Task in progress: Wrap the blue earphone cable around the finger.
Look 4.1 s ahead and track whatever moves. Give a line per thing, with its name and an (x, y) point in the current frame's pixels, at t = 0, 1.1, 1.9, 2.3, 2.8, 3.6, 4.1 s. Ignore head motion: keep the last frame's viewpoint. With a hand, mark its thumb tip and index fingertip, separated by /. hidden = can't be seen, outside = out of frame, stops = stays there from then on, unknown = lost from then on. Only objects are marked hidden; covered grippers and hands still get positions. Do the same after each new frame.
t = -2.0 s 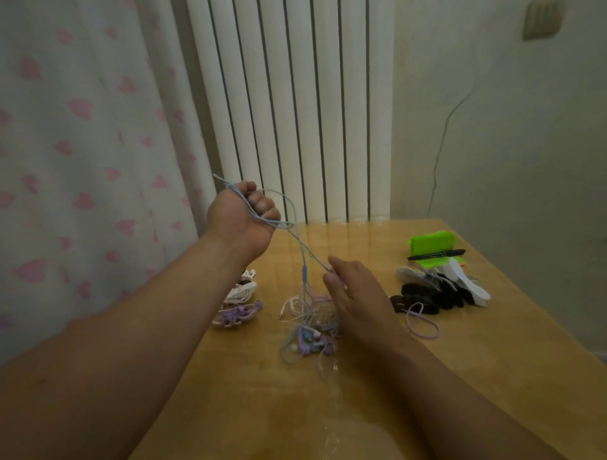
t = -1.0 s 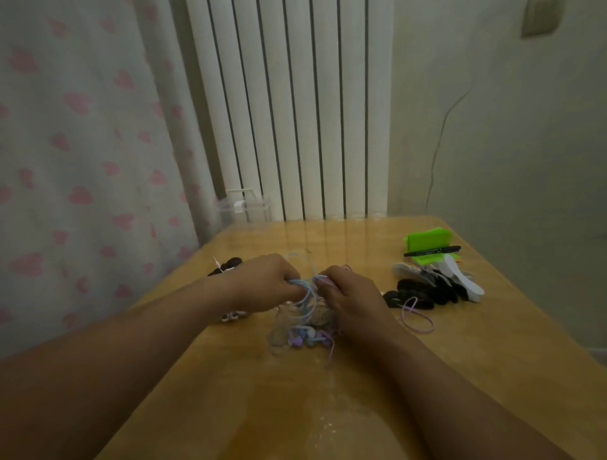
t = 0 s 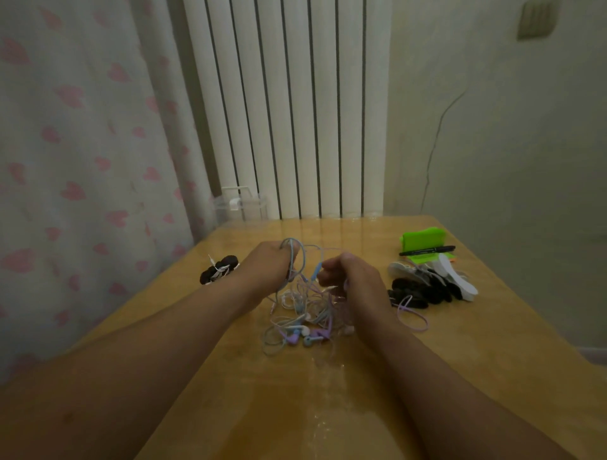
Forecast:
blue earphone cable: (299, 263) (276, 244) (311, 266) (290, 242) (257, 246) (239, 230) (288, 282)
left hand: (295, 240)/(285, 265) (275, 211)/(281, 241) (311, 272)/(316, 275) (293, 215)/(306, 232) (256, 222)/(269, 239) (231, 193)/(248, 211) (287, 266)/(278, 284)
right hand: (343, 260)/(325, 271) (314, 271)/(308, 248) (319, 240)/(299, 245) (302, 260)/(290, 267) (312, 265)/(300, 285) (290, 300)/(283, 299) (317, 247)/(286, 273)

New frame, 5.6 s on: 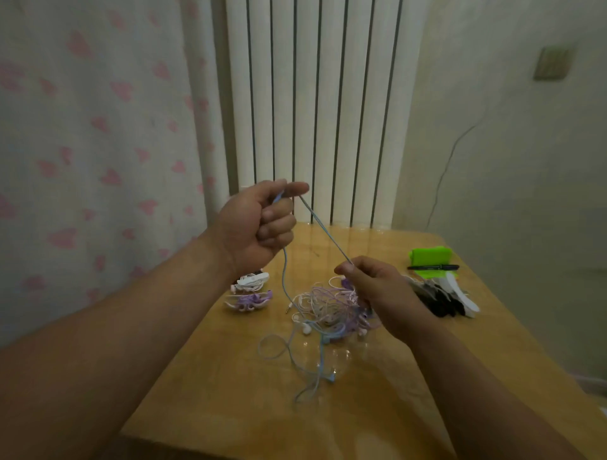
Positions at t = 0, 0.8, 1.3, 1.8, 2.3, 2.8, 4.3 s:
blue earphone cable: (296, 232) (312, 281) (254, 315) (299, 329) (279, 359) (283, 353) (301, 344)
left hand: (284, 186)/(304, 191) (246, 290)/(250, 297) (266, 283)/(272, 291) (270, 271)/(277, 258) (302, 294)/(293, 306) (304, 284)/(316, 264) (305, 257)/(316, 247)
right hand: (346, 264)/(337, 276) (410, 239)/(394, 254) (336, 273)/(329, 285) (323, 289)/(313, 295) (318, 292)/(317, 295) (325, 283)/(313, 278) (323, 280)/(315, 279)

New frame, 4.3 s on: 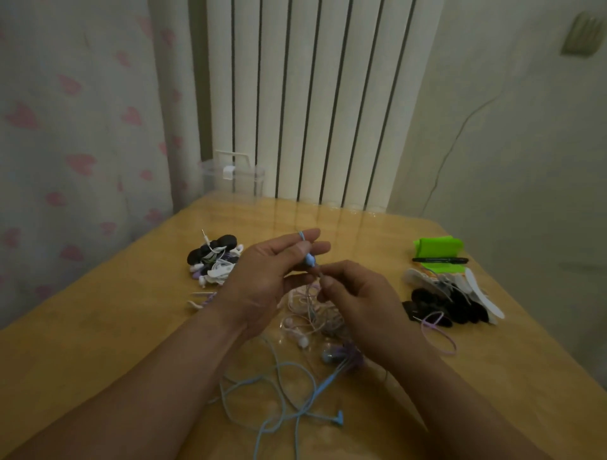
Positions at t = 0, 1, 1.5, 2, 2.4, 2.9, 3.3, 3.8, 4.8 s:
blue earphone cable: (296, 365) (307, 372) (321, 386) (319, 384) (299, 363) (313, 354) (319, 350) (328, 348) (331, 345)
left hand: (304, 245)/(318, 232) (321, 257)/(326, 225) (336, 289)/(358, 267) (342, 287)/(369, 271) (310, 250)/(321, 223) (331, 289)/(344, 275) (339, 278)/(351, 275) (342, 274)/(346, 282) (346, 299)/(360, 307)
right hand: (327, 276)/(316, 275) (332, 279)/(317, 287) (358, 270)/(356, 268) (357, 264)/(352, 271) (328, 287)/(310, 292) (355, 279)/(355, 265) (364, 270)/(360, 261) (355, 275)/(349, 268) (366, 270)/(361, 264)

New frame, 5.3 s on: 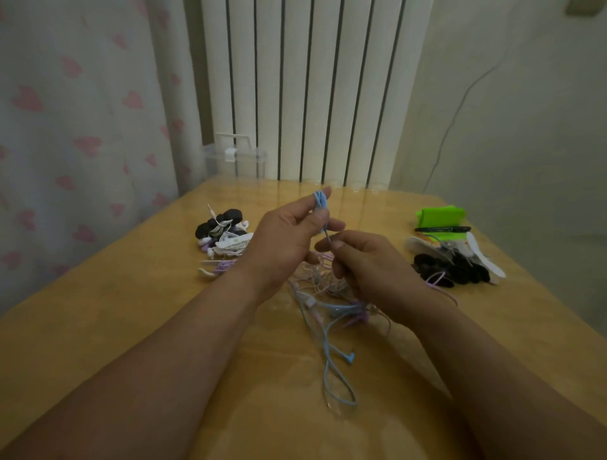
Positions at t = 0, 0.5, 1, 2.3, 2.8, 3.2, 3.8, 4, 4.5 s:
blue earphone cable: (327, 280) (346, 257) (334, 226) (325, 215) (312, 230) (355, 238) (328, 215) (313, 212) (299, 208)
left hand: (321, 211)/(329, 191) (336, 251)/(349, 243) (326, 214)/(350, 203) (311, 198)/(338, 189) (304, 203)/(316, 192) (332, 240)/(340, 250) (320, 208)/(346, 201) (307, 195)/(325, 190) (296, 200)/(310, 193)
right hand: (334, 239)/(316, 245) (367, 241)/(359, 229) (348, 233)/(336, 237) (353, 236)/(338, 240) (334, 264)/(332, 278) (391, 220)/(390, 221) (355, 239)/(333, 219) (335, 235)/(316, 209) (319, 255)/(307, 260)

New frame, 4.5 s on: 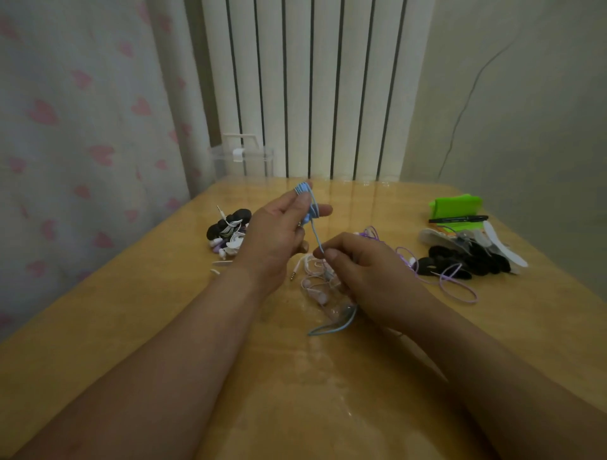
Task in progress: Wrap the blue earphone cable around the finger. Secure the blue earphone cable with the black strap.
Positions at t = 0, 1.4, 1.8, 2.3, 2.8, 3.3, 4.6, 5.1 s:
blue earphone cable: (307, 205) (321, 205) (367, 242) (333, 203) (356, 230) (356, 226) (347, 223) (341, 216)
black strap: hidden hidden hidden hidden hidden hidden (434, 260) (432, 205)
left hand: (304, 197)/(318, 189) (318, 205)/(328, 188) (362, 253)/(378, 250) (331, 204)/(346, 185) (348, 240)/(356, 251) (354, 225)/(377, 224) (341, 222)/(362, 225) (335, 215)/(359, 215)
right hand: (329, 251)/(317, 257) (339, 235)/(338, 247) (392, 219)/(388, 216) (347, 235)/(334, 244) (370, 232)/(365, 231) (377, 216)/(356, 220) (441, 258)/(427, 253) (433, 206)/(430, 199)

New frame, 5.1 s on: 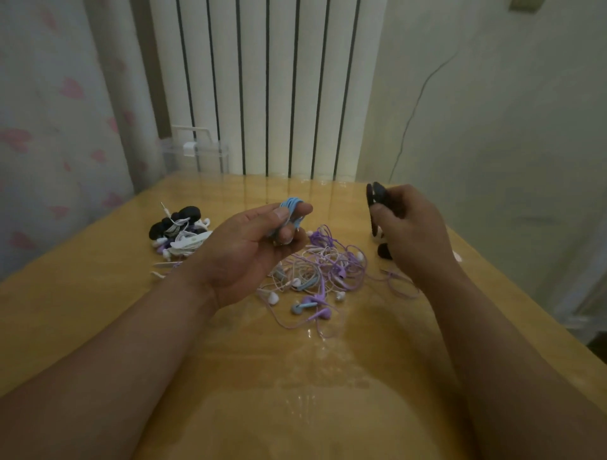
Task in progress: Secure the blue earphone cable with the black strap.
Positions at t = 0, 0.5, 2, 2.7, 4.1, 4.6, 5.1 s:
blue earphone cable: (290, 214) (279, 208) (297, 216) (311, 221) (290, 240) (288, 247) (287, 252)
black strap: (377, 204) (320, 232) (328, 247) (331, 243) (306, 233) (304, 231) (302, 236)
left hand: (284, 213)/(308, 214) (272, 200)/(298, 202) (288, 214)/(303, 232) (303, 221)/(316, 245) (292, 219)/(303, 228) (293, 217)/(291, 234) (298, 218)/(305, 240)
right hand: (379, 205)/(376, 199) (312, 218)/(307, 236) (318, 226)/(302, 231) (329, 214)/(310, 227) (315, 242)/(294, 213) (308, 224)/(301, 219) (300, 231)/(306, 233)

